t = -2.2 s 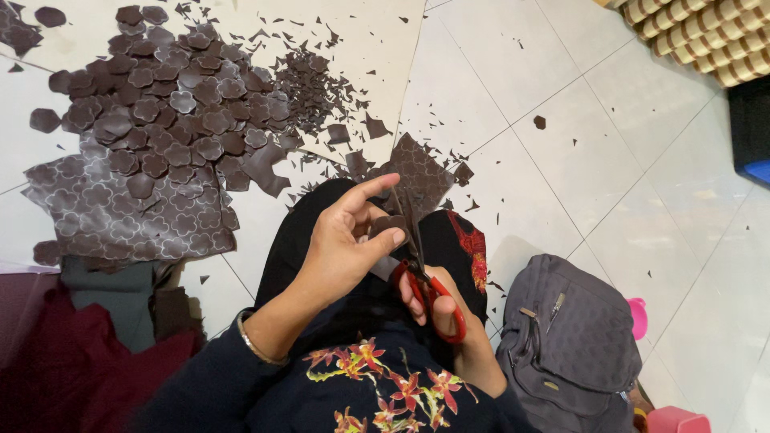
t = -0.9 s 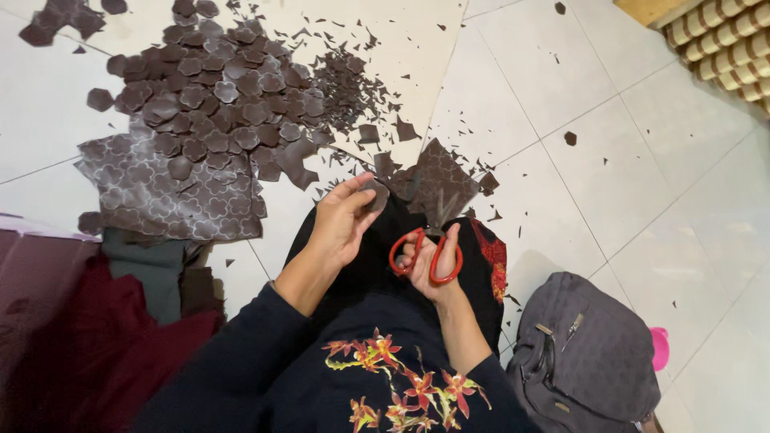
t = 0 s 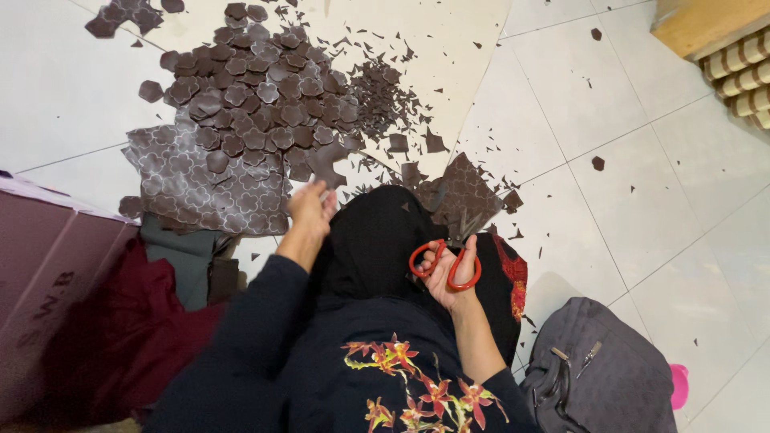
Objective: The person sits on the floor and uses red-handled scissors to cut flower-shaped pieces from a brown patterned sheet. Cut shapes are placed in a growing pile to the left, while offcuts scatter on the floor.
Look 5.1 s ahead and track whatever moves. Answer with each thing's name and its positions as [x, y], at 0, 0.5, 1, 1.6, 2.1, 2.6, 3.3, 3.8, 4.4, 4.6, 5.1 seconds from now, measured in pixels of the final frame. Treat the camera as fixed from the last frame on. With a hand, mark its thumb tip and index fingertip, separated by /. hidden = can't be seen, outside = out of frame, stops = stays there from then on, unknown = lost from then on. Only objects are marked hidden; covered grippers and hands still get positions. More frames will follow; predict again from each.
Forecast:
red-handled scissors: [455, 245] [458, 258] [410, 279] [680, 387] [726, 222] [633, 200] [568, 185] [555, 188] [530, 187] [519, 187] [498, 198]
small brown piece: hidden hidden hidden [619, 348] [688, 190] [587, 181] [515, 175] [510, 189] [478, 180] [460, 175] [458, 185]
left hand: [324, 174]/[314, 173] [306, 221]/[294, 199] [310, 238]/[298, 215] [312, 234]/[300, 209] [294, 227]/[296, 209] [293, 229]/[294, 210] [297, 235]/[287, 209] [282, 215]/[276, 196] [473, 170]/[472, 177] [461, 177]/[462, 176] [458, 189]/[455, 189]
right hand: [476, 236]/[432, 246] [437, 255]/[443, 253] [415, 301]/[424, 292] [638, 353]/[641, 364] [725, 217]/[739, 227] unknown

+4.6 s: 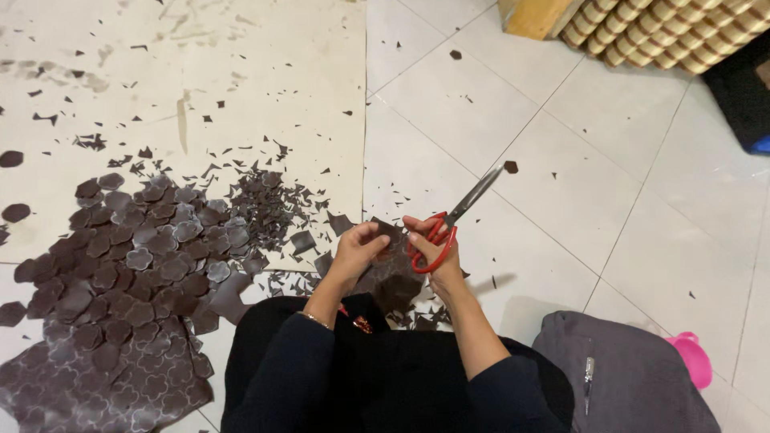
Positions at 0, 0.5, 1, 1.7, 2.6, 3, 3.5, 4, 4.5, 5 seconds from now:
red-handled scissors: [446, 224] [434, 241] [401, 269] [397, 270] [399, 270] stops
small brown piece: [387, 235] [391, 243] [360, 224] [370, 223] [373, 226] stops
left hand: [389, 237]/[391, 233] [392, 248]/[391, 248] [365, 222]/[356, 225] [374, 224]/[368, 223] [378, 228]/[372, 226] [378, 226]/[373, 224] [377, 226]/[373, 224] [375, 230]/[372, 219] [374, 230]/[373, 217] [377, 231]/[370, 212]
right hand: [412, 237]/[421, 229] [402, 254]/[416, 249] [389, 267]/[389, 280] [393, 271]/[384, 288] [402, 271]/[392, 293] [405, 273]/[397, 295] [405, 271]/[401, 298] [402, 271]/[397, 285] stops

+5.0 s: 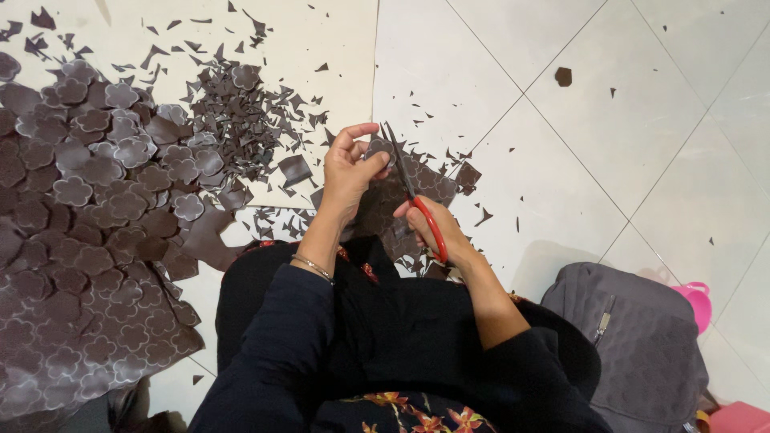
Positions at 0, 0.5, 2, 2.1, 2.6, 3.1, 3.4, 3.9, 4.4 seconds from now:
right hand: [409, 206]/[400, 217] [413, 203]/[408, 225] [415, 200]/[411, 219] [415, 202]/[409, 215] [410, 209]/[402, 218] [415, 208]/[402, 221] [417, 206]/[409, 226] [415, 204]/[415, 227] [419, 204]/[424, 228]

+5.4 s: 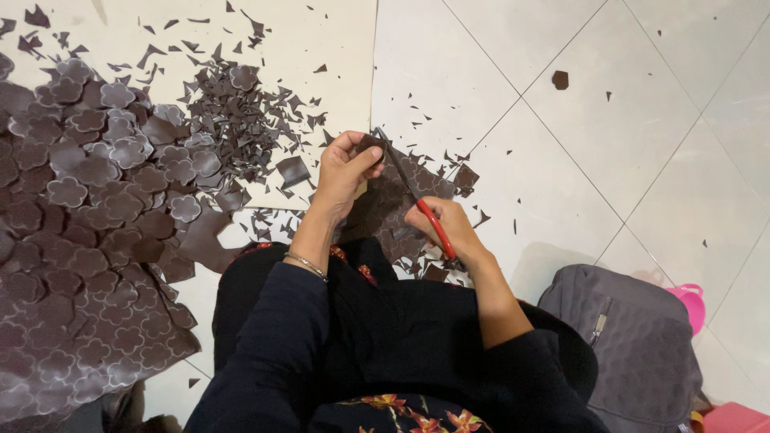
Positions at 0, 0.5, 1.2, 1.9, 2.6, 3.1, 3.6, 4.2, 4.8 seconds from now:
red-handled scissors: [419, 202] [420, 205] [421, 206] [412, 217] [442, 174] [437, 171] [434, 172] [432, 173] [434, 192]
small brown piece: [369, 148] [365, 149] [351, 146] [296, 124] hidden hidden hidden hidden hidden
left hand: [377, 150]/[372, 143] [379, 150]/[373, 151] [345, 141]/[348, 137] [295, 128]/[287, 127] [398, 225]/[390, 171] [377, 192]/[382, 171] [319, 159]/[304, 131] [285, 143]/[279, 130] outside
right hand: [409, 213]/[413, 224] [414, 216]/[431, 231] [404, 213]/[435, 225] [398, 230]/[432, 235] [426, 181]/[447, 199] [422, 179]/[446, 194] [417, 181]/[443, 194] [416, 182]/[443, 193] [428, 197]/[451, 204]

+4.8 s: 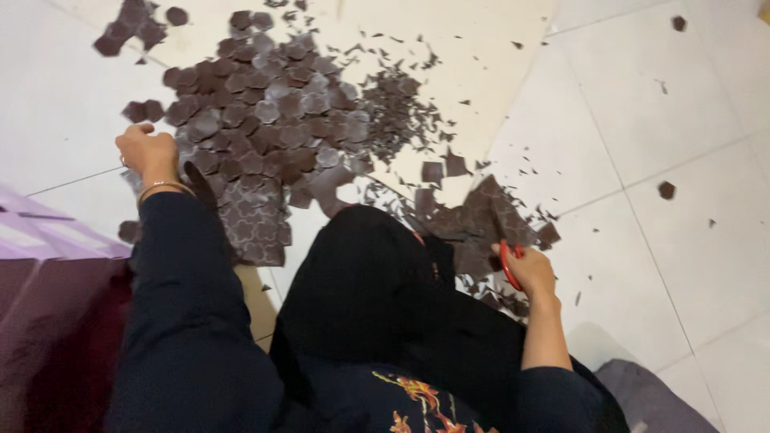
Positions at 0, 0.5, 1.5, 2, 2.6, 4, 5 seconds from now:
red-handled scissors: [503, 247] [515, 274] [493, 257] [539, 231] [534, 217] [541, 216] [560, 221]
brown flower-patterned sheet: [485, 225] [485, 225] [485, 225] [485, 225] [497, 221] [484, 194] [494, 204]
left hand: [162, 131]/[154, 121] [181, 141]/[160, 121] [158, 117]/[151, 107] [406, 186]/[410, 163] [435, 248]/[430, 233] [458, 216]/[454, 218] [457, 205]/[462, 203]
right hand: [496, 248]/[514, 265] [509, 279]/[525, 288] [482, 264]/[499, 274] [508, 237]/[521, 240] [511, 223]/[527, 223] [515, 229]/[532, 228] [551, 231]/[567, 225]

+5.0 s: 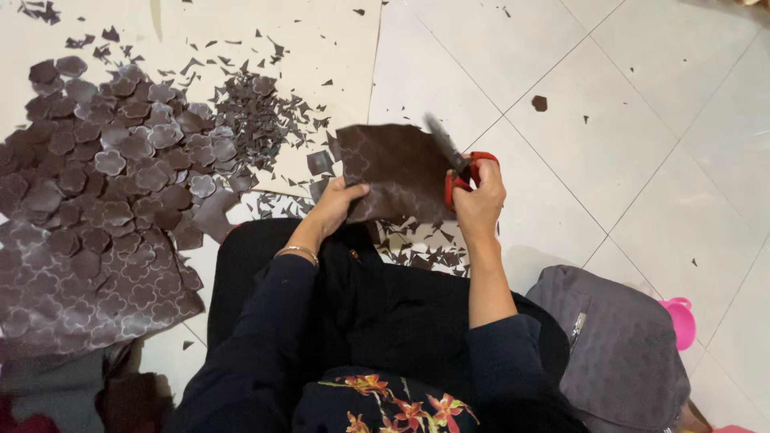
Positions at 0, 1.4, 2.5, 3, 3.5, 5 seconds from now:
red-handled scissors: [460, 166] [395, 209] [397, 210] [398, 211] [395, 209] [401, 209]
brown flower-patterned sheet: [393, 172] [322, 128] [333, 123] [345, 127] stops
left hand: [369, 185]/[373, 182] [339, 148]/[335, 138] [354, 158]/[342, 138] [365, 168]/[357, 145] [370, 172]/[362, 149] [370, 172]/[364, 151]
right hand: [456, 178]/[467, 167] [388, 220]/[401, 235] [393, 219]/[393, 232] [396, 221]/[391, 230] [401, 218]/[387, 227] [409, 218]/[407, 234]

